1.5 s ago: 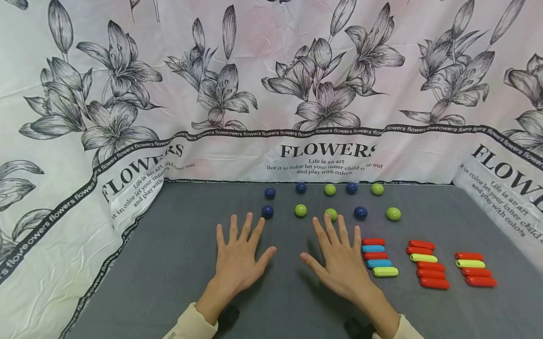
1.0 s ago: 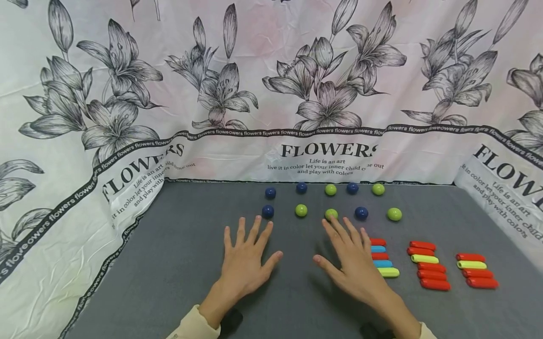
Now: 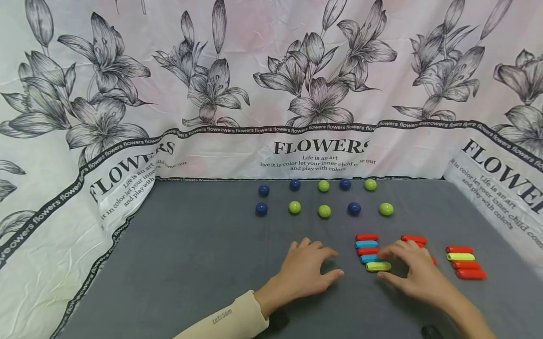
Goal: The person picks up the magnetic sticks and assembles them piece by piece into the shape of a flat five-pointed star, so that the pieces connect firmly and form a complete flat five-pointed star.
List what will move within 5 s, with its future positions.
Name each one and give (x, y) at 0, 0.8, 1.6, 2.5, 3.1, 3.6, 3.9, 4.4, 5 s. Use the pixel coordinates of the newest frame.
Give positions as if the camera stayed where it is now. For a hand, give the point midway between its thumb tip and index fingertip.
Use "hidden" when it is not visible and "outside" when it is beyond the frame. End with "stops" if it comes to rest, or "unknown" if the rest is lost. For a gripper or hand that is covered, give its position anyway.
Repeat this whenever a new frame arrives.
yellow magnetic stick: (378, 266) (369, 271) (329, 273) (278, 265) (273, 263) (272, 262) (272, 261) (273, 257) (276, 257)
green magnetic ball: (294, 207) (294, 207) (294, 207) (294, 207) (294, 207) (294, 207) (294, 213) (288, 248) (286, 245)
left hand: (345, 264) (364, 271) (326, 273) (288, 267) (281, 266) stops
right hand: (379, 268) (376, 272) (338, 273) (289, 265) (289, 261) (297, 210) (294, 215) (289, 250) (289, 246)

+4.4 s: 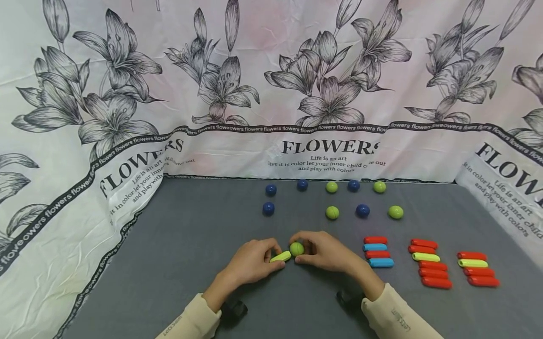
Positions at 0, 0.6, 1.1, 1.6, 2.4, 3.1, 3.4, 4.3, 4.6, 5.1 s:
yellow magnetic stick: (281, 257) (284, 258) (284, 259) (285, 260) (288, 268) (286, 262) (286, 257) (287, 260) (287, 265) (284, 257)
green magnetic ball: (296, 249) (293, 246) (293, 247) (292, 247) (281, 254) (271, 261) (270, 259) hidden hidden (276, 239)
green magnetic ball: (333, 213) (333, 213) (333, 213) (333, 213) (333, 213) (318, 226) (303, 255) (300, 269) (297, 273) (291, 274)
left hand: (288, 260) (289, 262) (289, 264) (291, 265) (292, 266) (292, 264) (291, 261) (297, 261) (301, 273) (301, 277)
right hand: (296, 251) (296, 246) (296, 247) (296, 246) (309, 237) (316, 226) (302, 255) (329, 263) (362, 258) (374, 268)

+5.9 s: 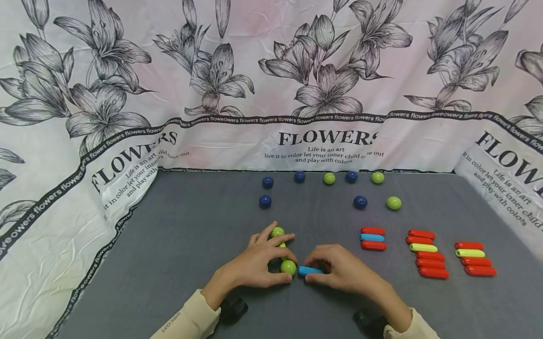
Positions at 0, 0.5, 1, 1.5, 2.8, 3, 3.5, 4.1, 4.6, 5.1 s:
yellow magnetic stick: (283, 250) (281, 248) (278, 248) (266, 241) (263, 237) (259, 233) (258, 230) (280, 248) (294, 249) (309, 262)
green magnetic ball: (277, 233) (277, 233) (274, 232) (264, 226) (260, 224) (254, 221) (251, 220) (266, 241) (277, 254) (296, 275)
green magnetic ball: (288, 268) (286, 268) (280, 267) (266, 259) (265, 255) (263, 250) (264, 247) (295, 259) (310, 243) (321, 247)
light blue magnetic stick: (311, 271) (306, 274) (300, 276) (286, 268) (284, 263) (282, 255) (282, 246) (303, 243) (302, 226) (305, 235)
dark blue magnetic ball: (265, 202) (265, 202) (265, 202) (265, 202) (287, 223) (296, 230) (299, 244) (310, 229) (295, 216) (293, 226)
left hand: (299, 269) (296, 270) (298, 274) (283, 265) (282, 261) (280, 255) (282, 248) (278, 241) (291, 256) (307, 277)
right hand: (307, 274) (304, 275) (309, 256) (296, 221) (287, 224) (295, 231) (298, 244) (318, 225) (306, 244) (311, 240)

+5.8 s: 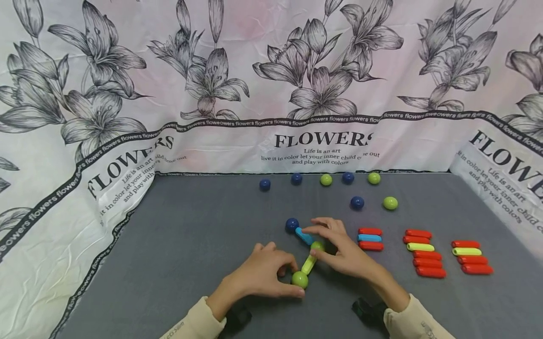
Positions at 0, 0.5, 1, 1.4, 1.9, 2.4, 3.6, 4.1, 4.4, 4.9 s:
yellow magnetic stick: (309, 265) (309, 264) (330, 286) (346, 308) (354, 317) (356, 319) (337, 295) (337, 292) (337, 292) (336, 297)
green magnetic ball: (300, 280) (300, 280) (325, 306) (344, 331) (356, 337) (357, 338) (335, 317) (336, 316) (336, 317) (332, 322)
green magnetic ball: (317, 248) (318, 248) (337, 269) (348, 283) (352, 289) (353, 289) (338, 272) (339, 273) (338, 276) (339, 278)
light blue magnetic stick: (305, 236) (305, 236) (318, 254) (325, 271) (328, 279) (328, 281) (317, 259) stops
dark blue magnetic ball: (292, 225) (292, 225) (301, 243) (309, 262) (310, 273) (310, 275) (301, 252) stops
red magnetic stick: (371, 246) (371, 246) (371, 246) (371, 246) (371, 246) (371, 246) (308, 227) (281, 238) (279, 249) (286, 253)
light blue magnetic stick: (370, 238) (370, 238) (370, 238) (370, 238) (370, 238) (370, 238) (308, 218) stops
red magnetic stick: (370, 231) (370, 231) (370, 231) (370, 231) (370, 231) (370, 231) (307, 212) stops
left hand: (304, 283) (291, 274) (297, 254) (318, 234) (357, 234) (372, 240) (314, 227) (289, 240) (286, 252) (295, 255)
right hand: (310, 241) (312, 261) (331, 277) (341, 290) (347, 299) (348, 301) (331, 277) (327, 260) (306, 250) (307, 254)

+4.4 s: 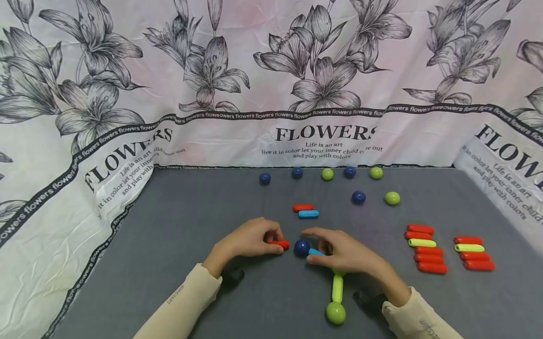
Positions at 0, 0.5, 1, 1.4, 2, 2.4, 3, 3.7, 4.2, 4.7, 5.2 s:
yellow magnetic stick: (338, 288) (336, 294) (337, 300) (342, 302) (342, 299) (342, 299) (338, 300) (335, 302) (336, 304) (337, 304) (332, 297)
green magnetic ball: (336, 314) (332, 318) (326, 321) (331, 323) (329, 319) (329, 320) (325, 318) (321, 320) (320, 321) (321, 322) (314, 311)
green magnetic ball: (339, 272) (340, 274) (346, 280) (352, 282) (352, 281) (352, 281) (350, 282) (349, 285) (350, 288) (351, 289) (348, 285)
light blue magnetic stick: (316, 253) (316, 255) (332, 269) (340, 271) (341, 270) (340, 271) (339, 270) (338, 272) (339, 271) (340, 271) (338, 267)
dark blue magnetic ball: (302, 248) (304, 249) (315, 246) (321, 248) (323, 246) (323, 245) (324, 244) (324, 248) (328, 247) (328, 248) (330, 243)
red magnetic stick: (279, 245) (287, 249) (296, 247) (303, 248) (306, 245) (305, 244) (305, 241) (306, 242) (311, 243) (311, 243) (313, 237)
red magnetic stick: (303, 207) (303, 207) (303, 207) (303, 207) (303, 207) (303, 207) (303, 207) (303, 207) (303, 207) (301, 208) (274, 220)
dark blue magnetic ball: (265, 178) (265, 178) (265, 178) (265, 178) (265, 182) (279, 220) (288, 236) (288, 235) (293, 236) (293, 236) (296, 229)
left hand: (286, 248) (295, 251) (300, 249) (298, 242) (275, 181) (290, 221) (298, 240) (298, 237) (298, 219) (301, 210) (278, 223)
right hand: (307, 246) (308, 250) (310, 245) (310, 249) (312, 246) (310, 245) (310, 242) (312, 244) (320, 249) (321, 249) (321, 240)

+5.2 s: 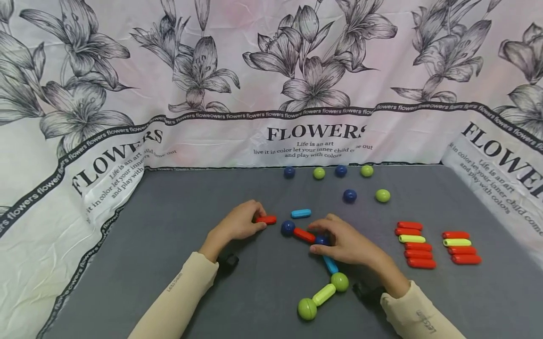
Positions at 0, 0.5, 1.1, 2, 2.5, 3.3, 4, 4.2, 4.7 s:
yellow magnetic stick: (324, 295) (323, 299) (321, 283) (321, 276) (295, 281) (256, 260) (249, 259) stops
green magnetic ball: (307, 309) (307, 308) (303, 294) (300, 280) (278, 268) (259, 239) stops
green magnetic ball: (339, 282) hidden hidden (340, 274) (313, 296) (252, 279) (244, 277) stops
light blue magnetic stick: (330, 265) (329, 267) (328, 259) (327, 248) (320, 276) (272, 280) (265, 281) stops
dark blue magnetic ball: (322, 241) (321, 239) (320, 237) (323, 247) (325, 253) (293, 284) (284, 286) stops
red magnetic stick: (305, 235) (302, 233) (303, 232) (299, 229) (315, 237) (304, 274) (300, 271) stops
red magnetic stick: (266, 219) (267, 245) (278, 260) (286, 266) (278, 248) (274, 231) stops
dark blue magnetic ball: (288, 228) (288, 227) (286, 226) (286, 224) (308, 224) (319, 253) (314, 259) stops
dark blue magnetic ball: (350, 196) (350, 196) (350, 196) (350, 196) (350, 196) (350, 196) (350, 196) (350, 196) (336, 206)
left hand: (271, 222) (275, 247) (286, 262) (292, 266) (282, 241) (269, 240) (274, 236) stops
right hand: (313, 238) (307, 286) (314, 290) (311, 242) (318, 256) (301, 282) (352, 198) (351, 194) (335, 205)

